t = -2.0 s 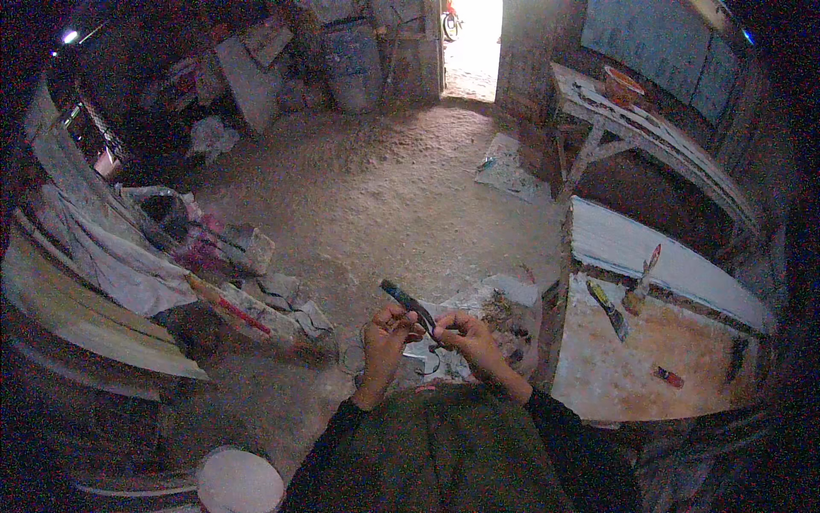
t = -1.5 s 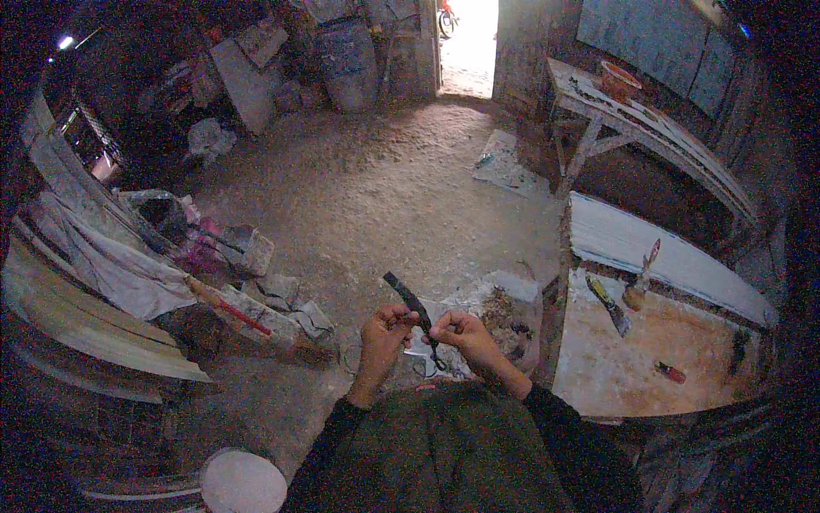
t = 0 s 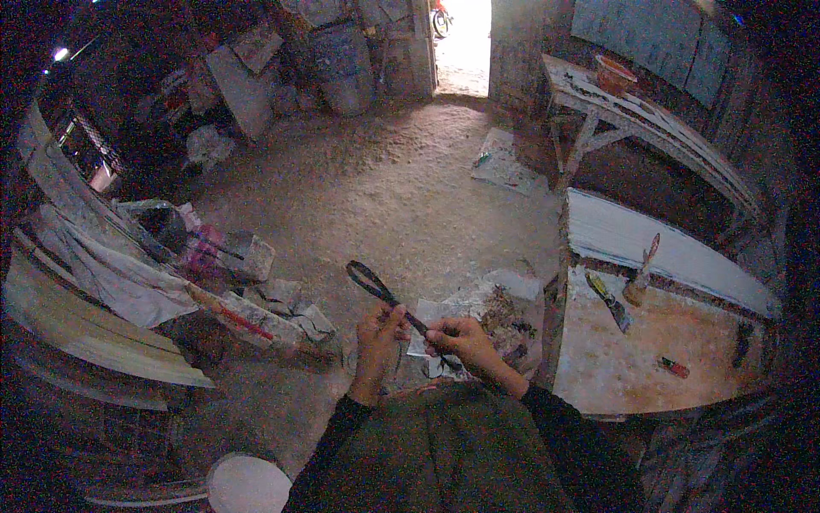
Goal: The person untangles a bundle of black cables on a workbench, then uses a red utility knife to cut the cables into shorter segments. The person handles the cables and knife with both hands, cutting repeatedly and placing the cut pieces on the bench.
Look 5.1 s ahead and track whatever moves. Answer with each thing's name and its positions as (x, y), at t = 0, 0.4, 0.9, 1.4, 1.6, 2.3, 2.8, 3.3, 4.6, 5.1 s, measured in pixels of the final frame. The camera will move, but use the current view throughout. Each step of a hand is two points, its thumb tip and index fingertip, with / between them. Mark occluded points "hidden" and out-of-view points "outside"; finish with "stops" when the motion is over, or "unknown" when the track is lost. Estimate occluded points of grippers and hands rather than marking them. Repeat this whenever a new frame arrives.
black flat cable bundle: (404, 314) (401, 311) (463, 316) (450, 341) (455, 347) (439, 346) (419, 336) (363, 328) (433, 332) (433, 335)
left hand: (402, 308)/(402, 319) (398, 304)/(398, 316) (429, 330)/(424, 305) (424, 328)/(423, 322) (420, 327)/(418, 320) (428, 331)/(427, 322) (407, 317)/(409, 315) (273, 299)/(280, 298) (433, 349)/(429, 316) (425, 336)/(428, 310)
right hand: (429, 335)/(427, 337) (429, 337)/(426, 338) (434, 331)/(431, 328) (442, 332)/(436, 324) (441, 336)/(435, 325) (433, 332)/(437, 331) (421, 331)/(415, 327) (425, 344)/(426, 354) (439, 336)/(445, 347) (445, 335)/(440, 346)

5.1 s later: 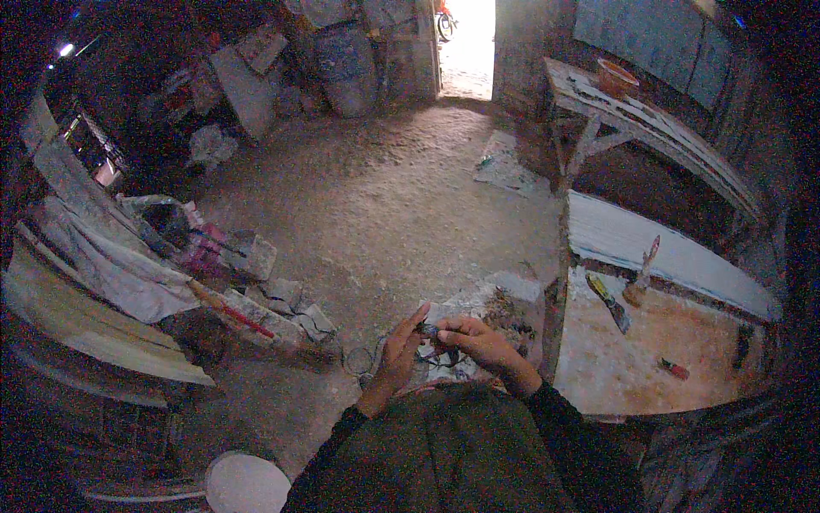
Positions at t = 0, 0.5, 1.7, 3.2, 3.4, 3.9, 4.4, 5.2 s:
black flat cable bundle: (429, 332) (427, 336) (373, 336) (412, 338) (431, 346) (408, 334) (416, 330) (419, 331)
left hand: (421, 333)/(425, 307) (431, 340)/(432, 314) (309, 293)/(316, 273) (389, 330)/(371, 305) (430, 354)/(432, 323) (397, 340)/(414, 324) (418, 335)/(415, 316) (430, 334)/(435, 333)
right hand: (440, 332)/(436, 343) (431, 334)/(430, 334) (411, 362)/(413, 363) (428, 348)/(433, 356) (426, 354)/(428, 360) (438, 334)/(438, 347) (428, 335)/(426, 327) (423, 341)/(429, 319)

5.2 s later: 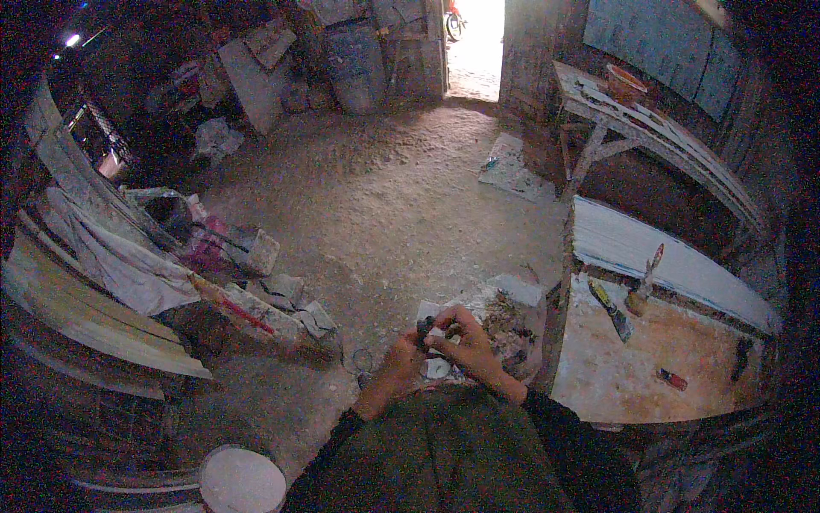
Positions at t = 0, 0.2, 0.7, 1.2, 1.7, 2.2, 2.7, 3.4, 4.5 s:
black flat cable bundle: (424, 333) (406, 335) (370, 336) (349, 346) (379, 350) (442, 356) (412, 340) (417, 346) (387, 345)
left hand: (435, 337)/(440, 336) (412, 326)/(423, 327) (315, 302)/(326, 313) (276, 309)/(283, 317) (328, 325)/(348, 323) (433, 368)/(441, 335) (406, 348)/(416, 316) (429, 353)/(428, 323) (370, 324)/(389, 309)
right hand: (428, 344)/(435, 322) (416, 357)/(420, 307) (405, 363)/(404, 353) (425, 375)/(428, 371) (429, 365)/(439, 365) (430, 364)/(432, 362) (450, 338)/(443, 346) (430, 346)/(430, 341) (401, 375)/(392, 340)

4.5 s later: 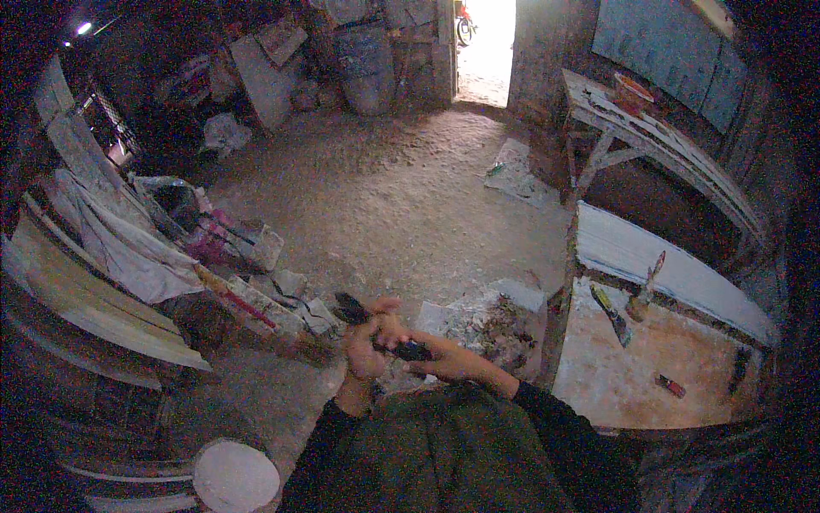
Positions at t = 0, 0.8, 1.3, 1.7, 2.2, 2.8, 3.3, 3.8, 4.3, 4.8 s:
black flat cable bundle: (391, 340) (333, 354) (413, 338) (435, 368) (413, 344) (420, 342) (407, 341) (359, 339) (343, 346) (369, 339)
left hand: (375, 318)/(394, 304) (268, 321)/(268, 305) (310, 332)/(308, 325) (430, 363)/(434, 330) (408, 342)/(419, 322) (427, 346)/(428, 337) (409, 332)/(423, 335) (304, 302)/(314, 307) (276, 313)/(283, 313) (294, 313)/(302, 303)
right hand: (404, 371)/(395, 336) (418, 378)/(421, 377) (429, 352)/(441, 357) (424, 355)/(421, 357) (436, 344)/(428, 348) (432, 346)/(438, 335) (416, 365)/(417, 313) (409, 375)/(408, 367) (426, 373)/(428, 364) (441, 359)/(440, 358)

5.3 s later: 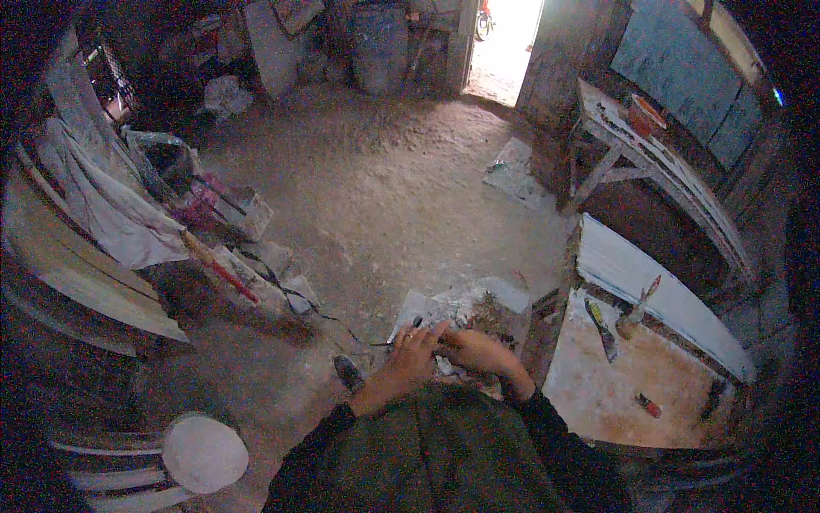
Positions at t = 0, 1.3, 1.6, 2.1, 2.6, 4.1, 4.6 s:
black flat cable bundle: (436, 344) (429, 331) (428, 330) (417, 323) (368, 317) (423, 360) (414, 329)
left hand: (434, 356)/(444, 322) (420, 335)/(428, 326) (426, 339)/(437, 331) (424, 325)/(427, 324) (318, 273)/(336, 294) (423, 362)/(434, 326) (412, 339)/(417, 324)
right hand: (438, 350)/(438, 345) (447, 328)/(448, 328) (445, 327)/(446, 325) (430, 344)/(430, 297) (399, 358)/(394, 342) (429, 360)/(421, 356) (462, 334)/(452, 335)

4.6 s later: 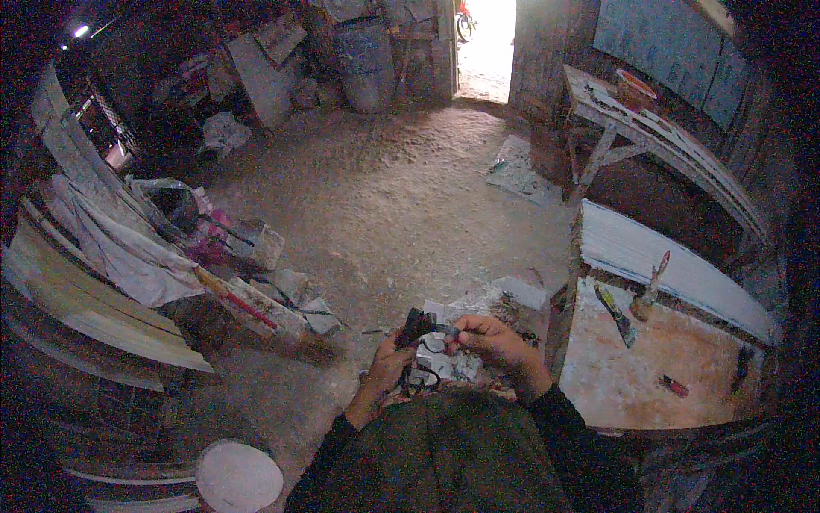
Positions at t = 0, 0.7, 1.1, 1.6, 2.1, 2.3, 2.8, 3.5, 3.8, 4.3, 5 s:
black flat cable bundle: (414, 336) (420, 337) (407, 346) (368, 339) (343, 355) (343, 352) (405, 338) (394, 335) (411, 337) (422, 339) (408, 335)
left hand: (415, 346)/(420, 331) (432, 353)/(428, 346) (418, 346)/(411, 328) (355, 329)/(376, 343) (282, 314)/(301, 330) (287, 314)/(305, 323) (415, 366)/(403, 330) (397, 347)/(403, 333) (422, 347)/(425, 344) (431, 354)/(432, 357) (424, 340)/(427, 347)
right hand: (458, 336)/(449, 338) (436, 343)/(437, 336) (415, 361)/(418, 309) (407, 384)/(393, 356) (409, 390)/(400, 372) (408, 384)/(408, 375) (424, 367)/(430, 366) (465, 336)/(443, 350) (448, 347)/(435, 347) (443, 345)/(435, 343) (421, 379)/(420, 323)

